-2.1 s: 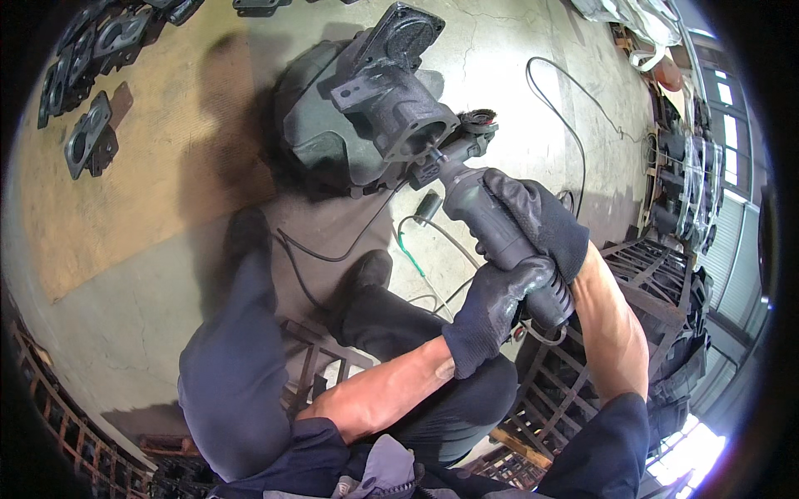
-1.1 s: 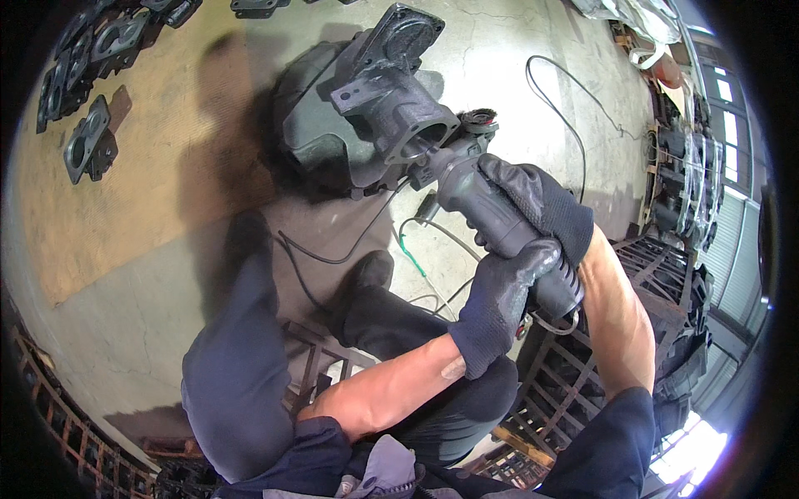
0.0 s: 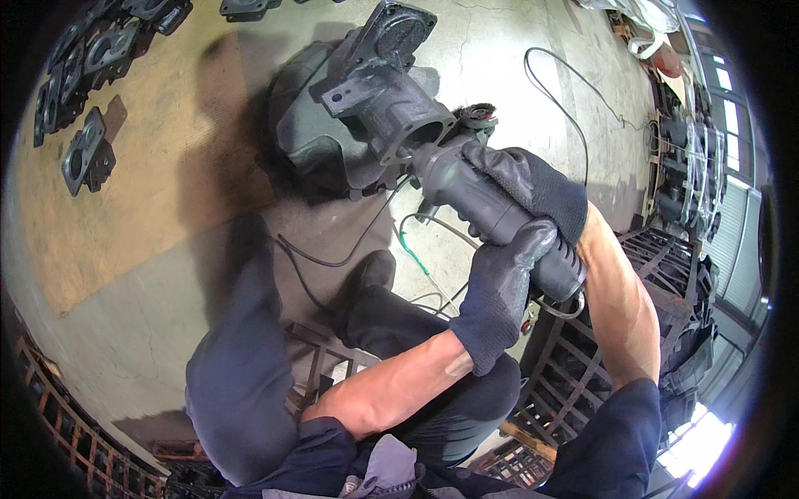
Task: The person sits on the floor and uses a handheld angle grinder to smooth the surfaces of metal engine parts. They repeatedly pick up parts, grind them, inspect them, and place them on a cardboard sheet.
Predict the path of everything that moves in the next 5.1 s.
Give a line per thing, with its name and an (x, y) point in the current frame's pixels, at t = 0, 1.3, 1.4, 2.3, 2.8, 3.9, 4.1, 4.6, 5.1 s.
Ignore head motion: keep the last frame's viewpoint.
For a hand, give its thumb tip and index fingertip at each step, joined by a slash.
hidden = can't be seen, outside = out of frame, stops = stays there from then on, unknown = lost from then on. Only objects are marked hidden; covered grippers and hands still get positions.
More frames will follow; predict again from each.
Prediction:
straight die grinder: (489, 210) (500, 215) (508, 218) (488, 250) (474, 255) (450, 251) (449, 243) (439, 236) (430, 238)
left hand: (541, 235)/(545, 226) (550, 222)/(560, 232) (558, 237)/(564, 246) (478, 294)/(463, 278) (480, 304)/(474, 289) (477, 319)/(473, 295) (489, 315)/(484, 289) (482, 305)/(477, 280) (482, 303)/(476, 282)
right hand: (476, 176)/(457, 175) (481, 192)/(464, 184) (493, 197)/(476, 185) (513, 248)/(489, 237) (504, 250)/(478, 240) (491, 259)/(466, 231) (476, 244)/(462, 217) (457, 229)/(444, 215) (453, 228)/(435, 213)

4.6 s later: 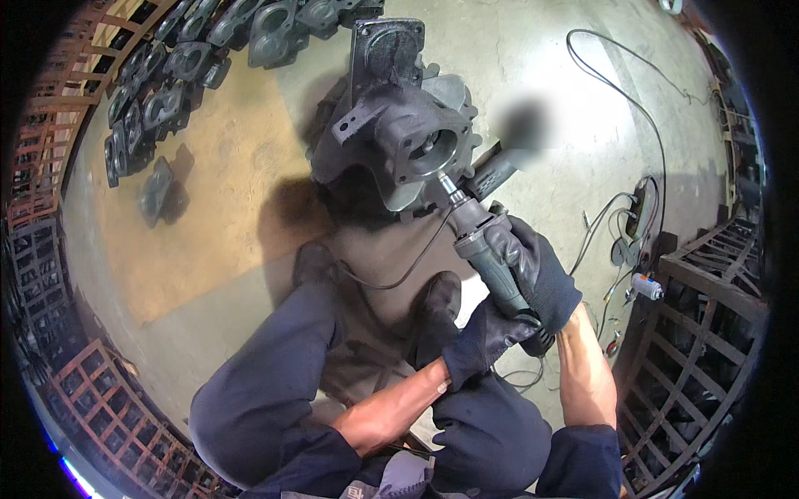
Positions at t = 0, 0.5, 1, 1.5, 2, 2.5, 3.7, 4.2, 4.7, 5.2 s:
straight die grinder: (488, 253) (474, 256) (489, 250) (535, 258) (544, 243) (531, 241) stops
dark metal casting with square flange: (399, 107) (399, 107) (399, 107) (399, 107) (399, 107) (403, 114) (215, 123) hidden hidden hidden
left hand: (535, 328)/(532, 299) (530, 326)/(525, 302) (533, 326)/(532, 304) (546, 328)/(540, 311) (526, 283)/(525, 264) (407, 158)/(385, 107) (131, 124)/(153, 122) unknown
right hand: (491, 244)/(485, 229) (477, 244)/(471, 229) (492, 238)/(491, 223) (563, 251)/(533, 242) (541, 243)/(540, 238) (530, 228)/(537, 234) (546, 106)/(490, 95) unknown

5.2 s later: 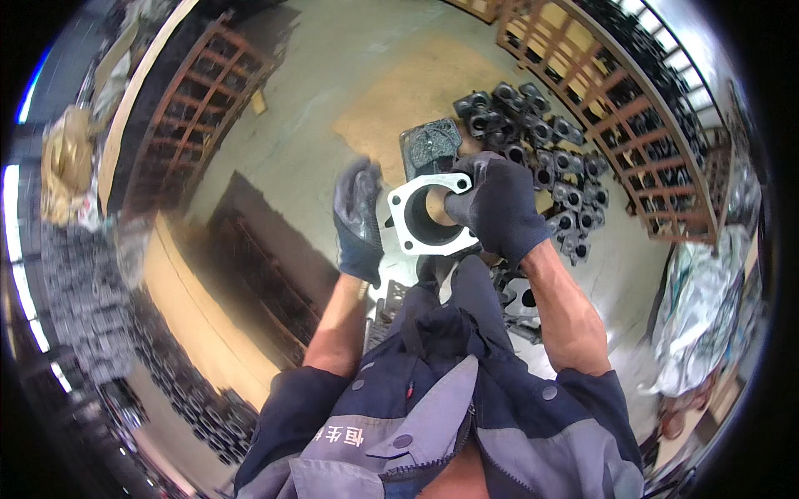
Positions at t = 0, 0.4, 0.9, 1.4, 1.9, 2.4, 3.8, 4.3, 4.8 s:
dark metal casting with square flange: (431, 193) (398, 195) (322, 214) (224, 232) (177, 254) (159, 267) (177, 353) (198, 354) (217, 362)
left hand: (381, 184)/(381, 166) (428, 196)/(401, 172) (331, 219)/(317, 206) (208, 274)/(213, 249) (157, 294)/(164, 278) (137, 258)/(127, 272) (156, 362)/(159, 373) (200, 373)/(203, 375) (228, 364)/(228, 358)
right hand: (448, 197)/(457, 178) (383, 180)/(401, 162) (274, 199)/(283, 194) (187, 219)/(186, 215) (165, 224)/(162, 229) (174, 271)/(173, 275) (187, 346)/(190, 348) (184, 350)/(187, 351) (201, 374)/(199, 366)

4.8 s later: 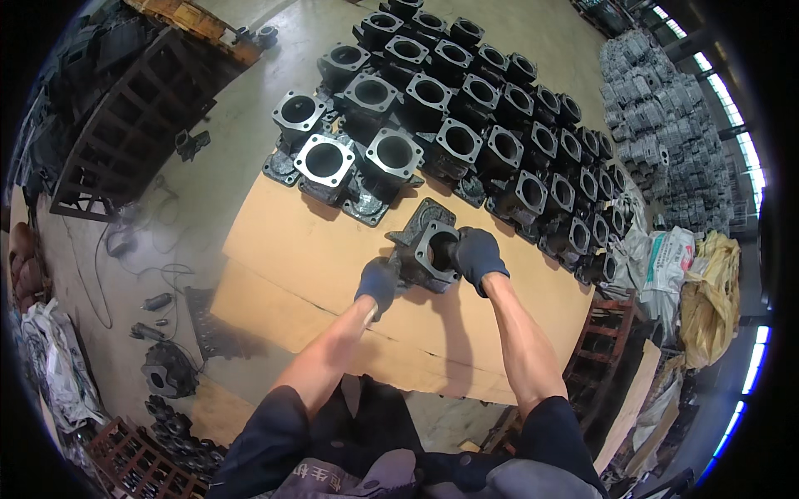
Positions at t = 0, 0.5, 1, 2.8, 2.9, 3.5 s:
dark metal casting with square flange: (427, 247) (426, 225) (421, 220) hidden hidden hidden
left hand: (398, 262)/(403, 268) (399, 246)/(406, 251) (402, 233)/(414, 231) (283, 483)/(288, 481) (283, 489)/(289, 487) (241, 485)/(246, 483)
right hand: (445, 242)/(457, 246) (437, 219)/(452, 220) (433, 214)/(446, 216) (441, 231)/(438, 221) (410, 253)/(404, 246) (164, 380)/(172, 374)

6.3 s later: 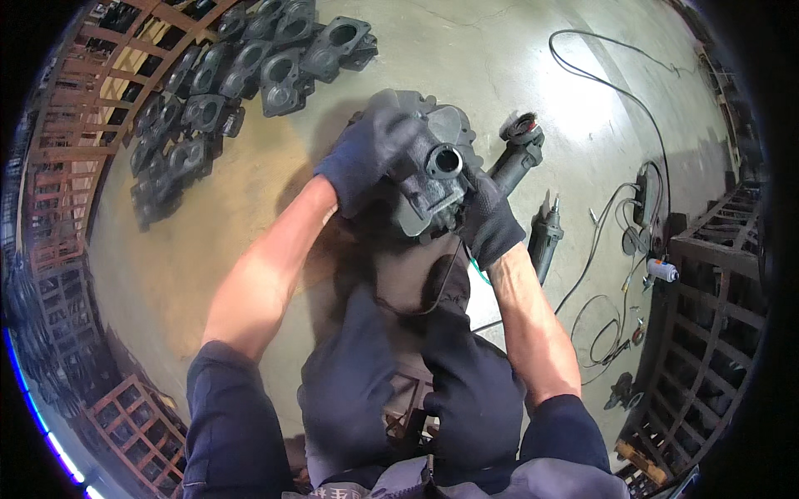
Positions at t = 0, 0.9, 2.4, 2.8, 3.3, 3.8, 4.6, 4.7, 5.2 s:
dark metal casting with side port: (422, 168) (389, 155) stops
angle grinder with red disc: (514, 157) (512, 162) (557, 194) (535, 186) (514, 189) (499, 183) (479, 173) stops
left hand: (409, 132)/(414, 110) (346, 89)/(352, 82) (595, 304)/(592, 273) (586, 278)/(588, 243) (586, 296)/(583, 250) (562, 264)/(569, 238) (548, 257)/(554, 231) (547, 259)/(553, 233) unknown
right hand: (465, 165)/(450, 165) (508, 173)/(525, 185) (556, 205)/(561, 179) (529, 206)/(557, 169) (510, 232)/(530, 202) (503, 222)/(521, 186) (489, 212)/(506, 175) (486, 212)/(504, 173) (492, 211)/(510, 175)

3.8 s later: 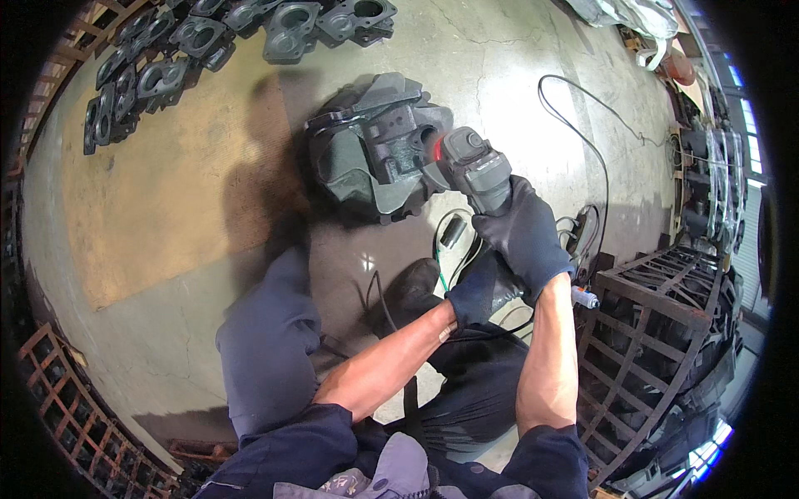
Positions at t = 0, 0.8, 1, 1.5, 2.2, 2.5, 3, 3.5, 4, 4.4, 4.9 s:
angle grinder with red disc: (483, 183) (467, 172) (466, 173) (472, 170) (466, 170) (461, 170) (468, 166) (476, 181) (474, 165) (478, 159) (470, 164)
left hand: (516, 264)/(524, 244) (504, 257)/(508, 236) (503, 258)/(508, 238) unknown
right hand: (481, 216)/(499, 191) (471, 205)/(489, 179) (469, 204)/(489, 176) (474, 205)/(493, 180) (473, 200)/(489, 177) (469, 202)/(491, 175) (470, 198)/(493, 169) (477, 209)/(495, 184) (475, 198)/(495, 175) stops

